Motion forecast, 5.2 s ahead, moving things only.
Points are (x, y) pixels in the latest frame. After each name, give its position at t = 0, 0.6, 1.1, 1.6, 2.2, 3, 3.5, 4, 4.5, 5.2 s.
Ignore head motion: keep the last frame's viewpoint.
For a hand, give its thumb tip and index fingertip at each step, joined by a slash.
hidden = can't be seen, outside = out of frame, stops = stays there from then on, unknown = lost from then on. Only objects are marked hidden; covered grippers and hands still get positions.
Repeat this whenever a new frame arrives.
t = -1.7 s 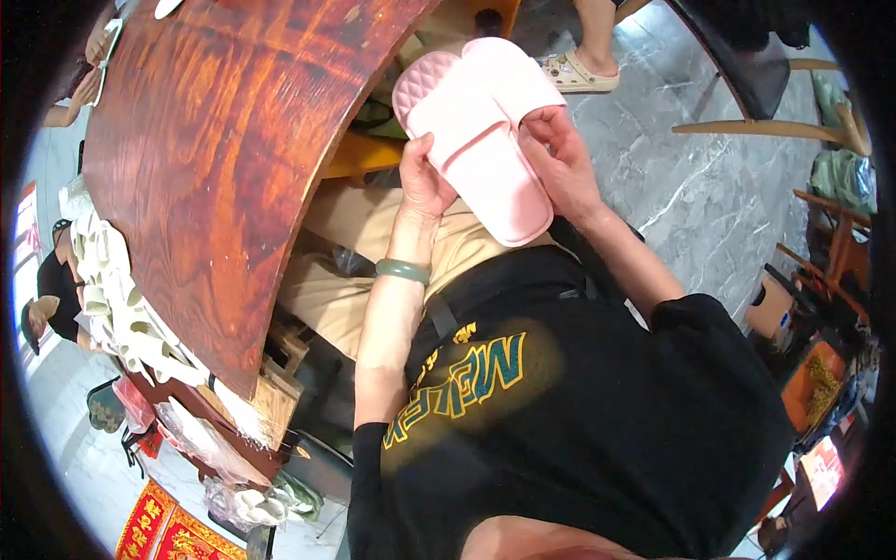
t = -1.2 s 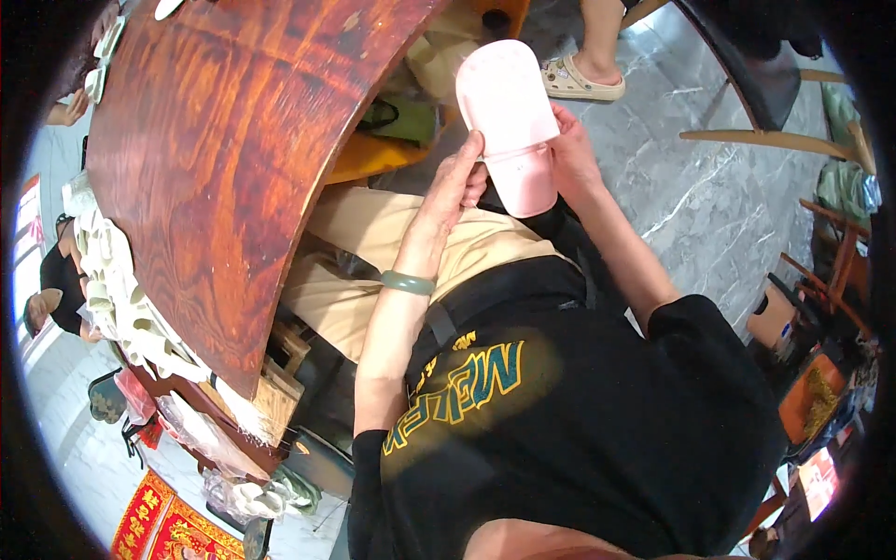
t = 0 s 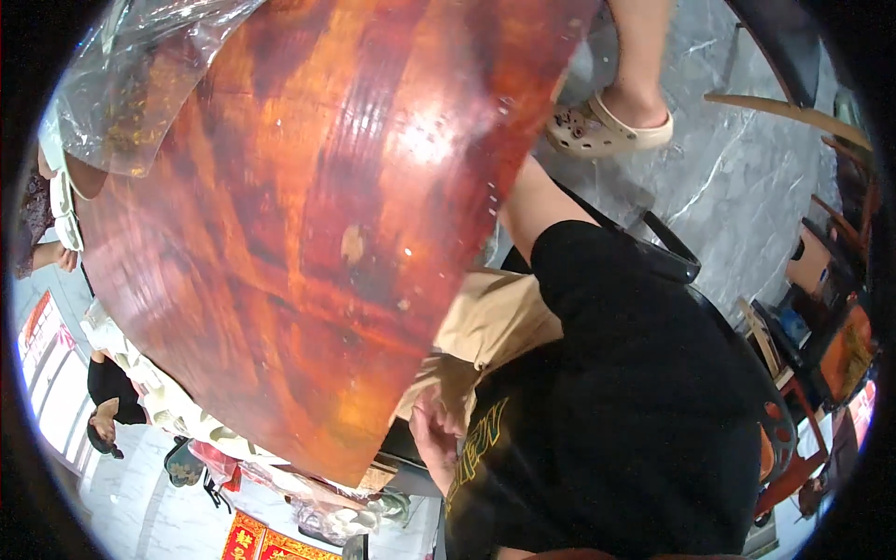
white slipper: hidden hidden hidden hidden hidden (207, 441) (265, 411) (294, 546) stops
white slipper: hidden hidden (76, 129) (76, 129) (76, 129) (129, 176) (240, 317) (275, 441) stops
thin white plastic tie: hidden hidden hidden hidden hidden hidden (370, 435) (352, 462) (325, 501) hidden
left hand: (413, 407)/(436, 386) (462, 469)/(443, 436) (447, 465)/(445, 453) (359, 511)/(353, 510) (303, 466)/(301, 456) (236, 422)/(217, 420) (243, 407)/(214, 401) (299, 517)/(300, 495) (325, 509)/(280, 485) (308, 469)/(312, 456)
right hand: (424, 94)/(428, 86) (489, 467)/(449, 458) (451, 460)/(458, 461) (419, 461)/(439, 434) unknown

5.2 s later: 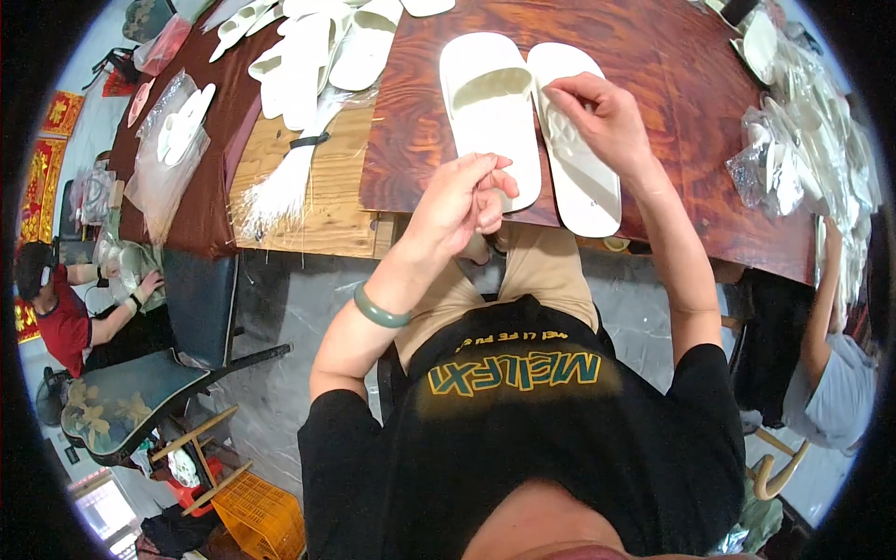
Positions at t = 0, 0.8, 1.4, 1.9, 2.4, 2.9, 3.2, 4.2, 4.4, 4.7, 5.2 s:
white slipper: (577, 143) (577, 143) (577, 143) (577, 143) (577, 143) (577, 143) (577, 143) (577, 128) (583, 126) (579, 122) (581, 119)
thin white plastic tie: hidden hidden hidden hidden (495, 72) (449, 137) (530, 94) hidden hidden hidden hidden
left hand: (492, 152)/(510, 160) (499, 89)/(513, 82) (485, 81)/(503, 71) (503, 84)/(519, 79) (505, 68)/(512, 60) (503, 50)/(519, 59) (496, 38)/(496, 53) (556, 72)/(557, 78) (559, 72)/(562, 78) stops
right hand: (553, 93)/(549, 87) (467, 53)/(489, 57) (442, 48)/(464, 45) (467, 5)/(472, 7) (516, 76)/(509, 58) (502, 113)/(490, 103) (559, 116)/(553, 101) (582, 117)/(587, 122) (574, 122)/(577, 123) (570, 125)/(571, 127) (570, 119)/(574, 121)

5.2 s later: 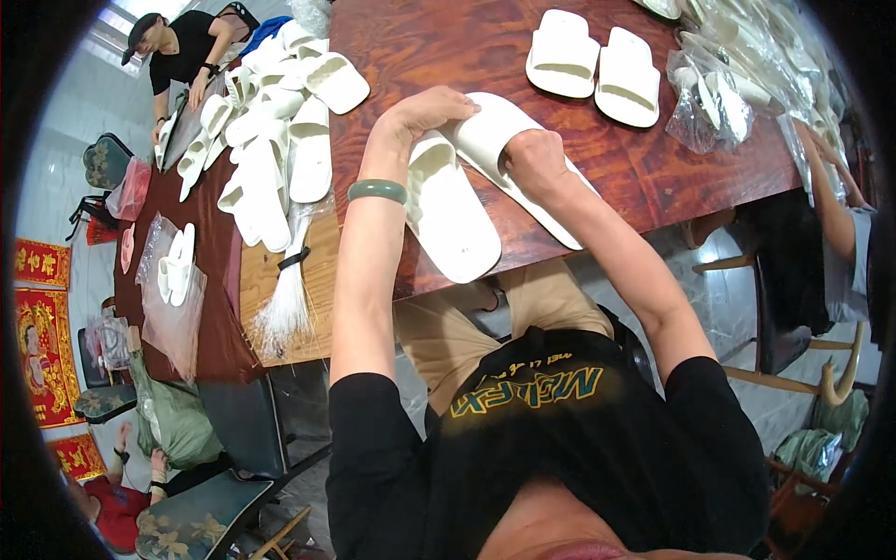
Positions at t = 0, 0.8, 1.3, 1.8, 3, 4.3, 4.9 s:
white slipper: (512, 157) (517, 179) stops
thin white plastic tie: hidden (439, 106) (439, 110) (443, 114) (444, 98) (438, 100) (459, 98)
left hand: (480, 111)/(482, 117) (434, 91)/(438, 96) (414, 93)/(424, 85) (413, 96)/(423, 92) (433, 96)/(439, 90) (434, 101)/(438, 105) (449, 98)/(452, 98)
right hand: (509, 156)/(513, 155) (450, 104)/(450, 104) (465, 105)/(452, 109) (463, 91)/(449, 90) (454, 92)/(450, 89) (452, 99)/(447, 95) (462, 97)/(464, 82)

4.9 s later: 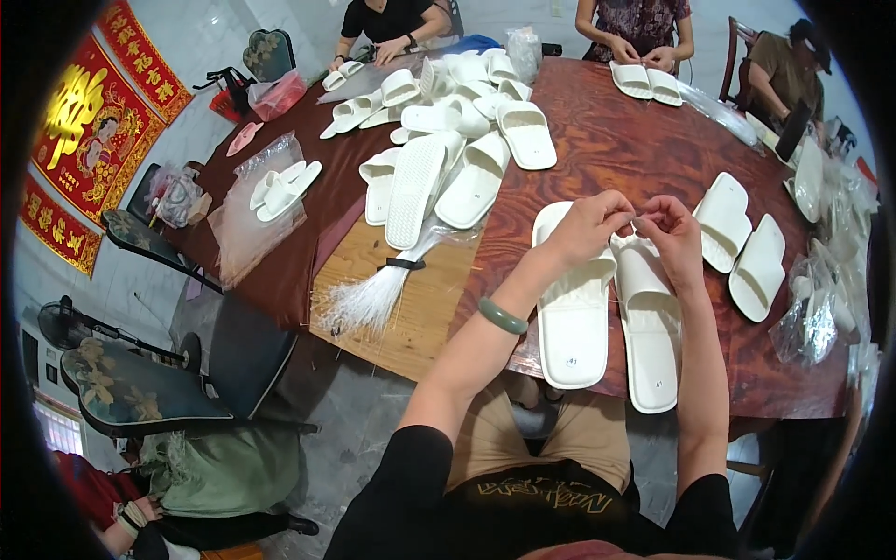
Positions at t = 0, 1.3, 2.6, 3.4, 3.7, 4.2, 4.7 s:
right hand: (638, 220)/(644, 208) (635, 225)/(632, 225) (636, 222)/(633, 222) (636, 223)/(633, 223) (636, 225)/(633, 225) (637, 227)/(633, 225) (627, 221)/(624, 220)

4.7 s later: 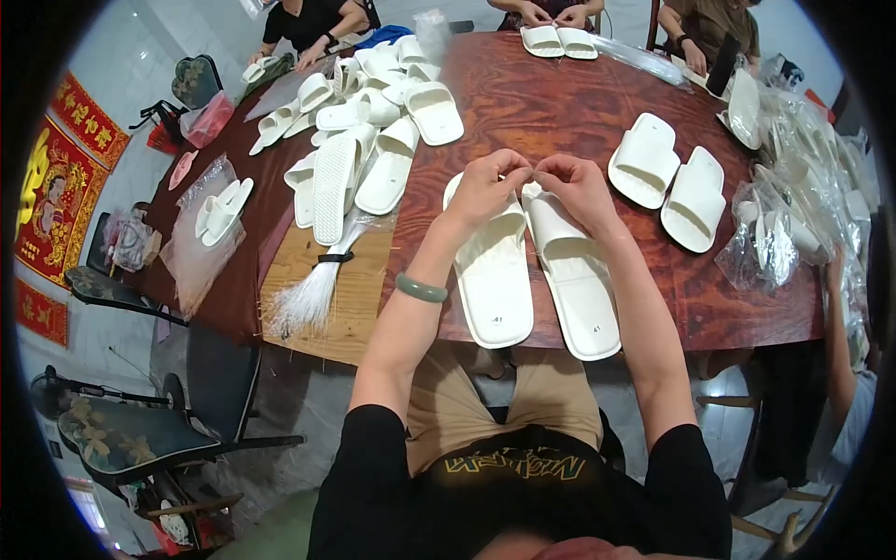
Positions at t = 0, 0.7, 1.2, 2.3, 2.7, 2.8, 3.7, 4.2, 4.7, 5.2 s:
white slipper: (491, 260) (491, 260) (491, 260) (476, 242) (324, 174) (289, 171) (269, 199) stops
white slipper: (574, 270) (574, 270) (574, 270) (546, 257) (384, 202) (337, 190) (306, 202) stops
white slipper: (693, 199) (693, 199) (693, 199) (693, 199) (693, 199) (693, 199) (693, 199) (693, 199) (698, 208) (604, 237)
thin white plastic tie: (533, 174) (512, 171) hidden hidden hidden hidden hidden hidden hidden hidden
left hand: (527, 173)/(527, 173) (504, 159)/(505, 160) (474, 69)/(483, 74) (514, 226)/(504, 231) (354, 176)/(353, 178) (313, 169)/(313, 174) (303, 169)/(313, 170) (516, 172)/(506, 192) (518, 179)/(508, 198) (514, 175)/(504, 191)
right hand: (537, 176)/(536, 175) (523, 176)/(525, 172) (556, 165)/(557, 158) (589, 176)/(583, 179) (572, 190)/(570, 191) (565, 193)/(564, 195) (554, 202)/(553, 200) (595, 175)/(595, 170) (666, 160)/(673, 142) (638, 191)/(627, 188)

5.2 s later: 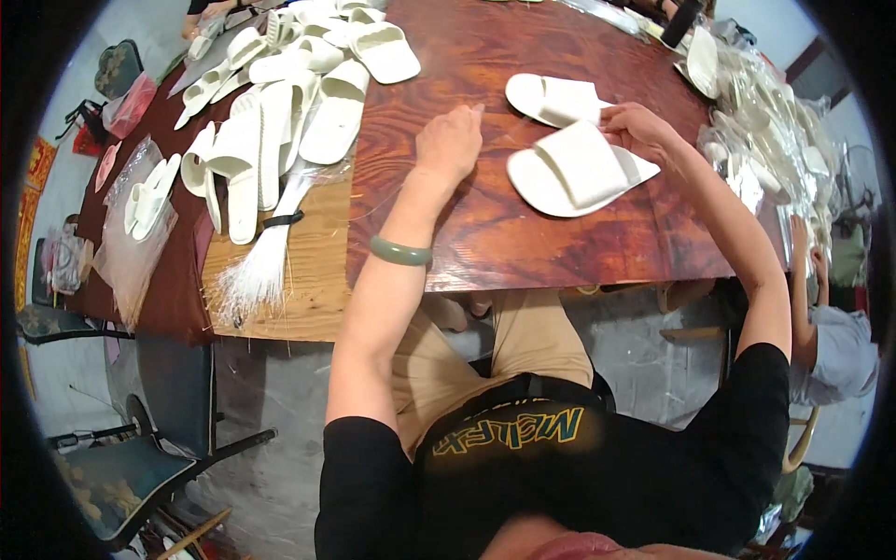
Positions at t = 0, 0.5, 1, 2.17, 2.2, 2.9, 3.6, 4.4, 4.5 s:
white slipper: (560, 102) (560, 102) (560, 102) (562, 157) (564, 159) (599, 180) stops
white slipper: (581, 171) (572, 172) (567, 172) (479, 169) (482, 166) (492, 182) stops
left hand: (489, 105)/(474, 124) (531, 176)/(507, 184) (514, 159)/(514, 137) (443, 152)/(439, 114) (444, 148)/(438, 111) (453, 153)/(451, 130) (508, 250)/(511, 240) (401, 306)/(403, 299) (455, 287)/(460, 273)
right hand: (613, 126)/(602, 123) (608, 143)/(603, 124) (567, 138)/(562, 134) (582, 145)/(583, 109) (584, 141)/(582, 109) (597, 155)/(587, 144) (638, 104)/(623, 103) (563, 198)/(547, 205) (529, 221)/(512, 225)

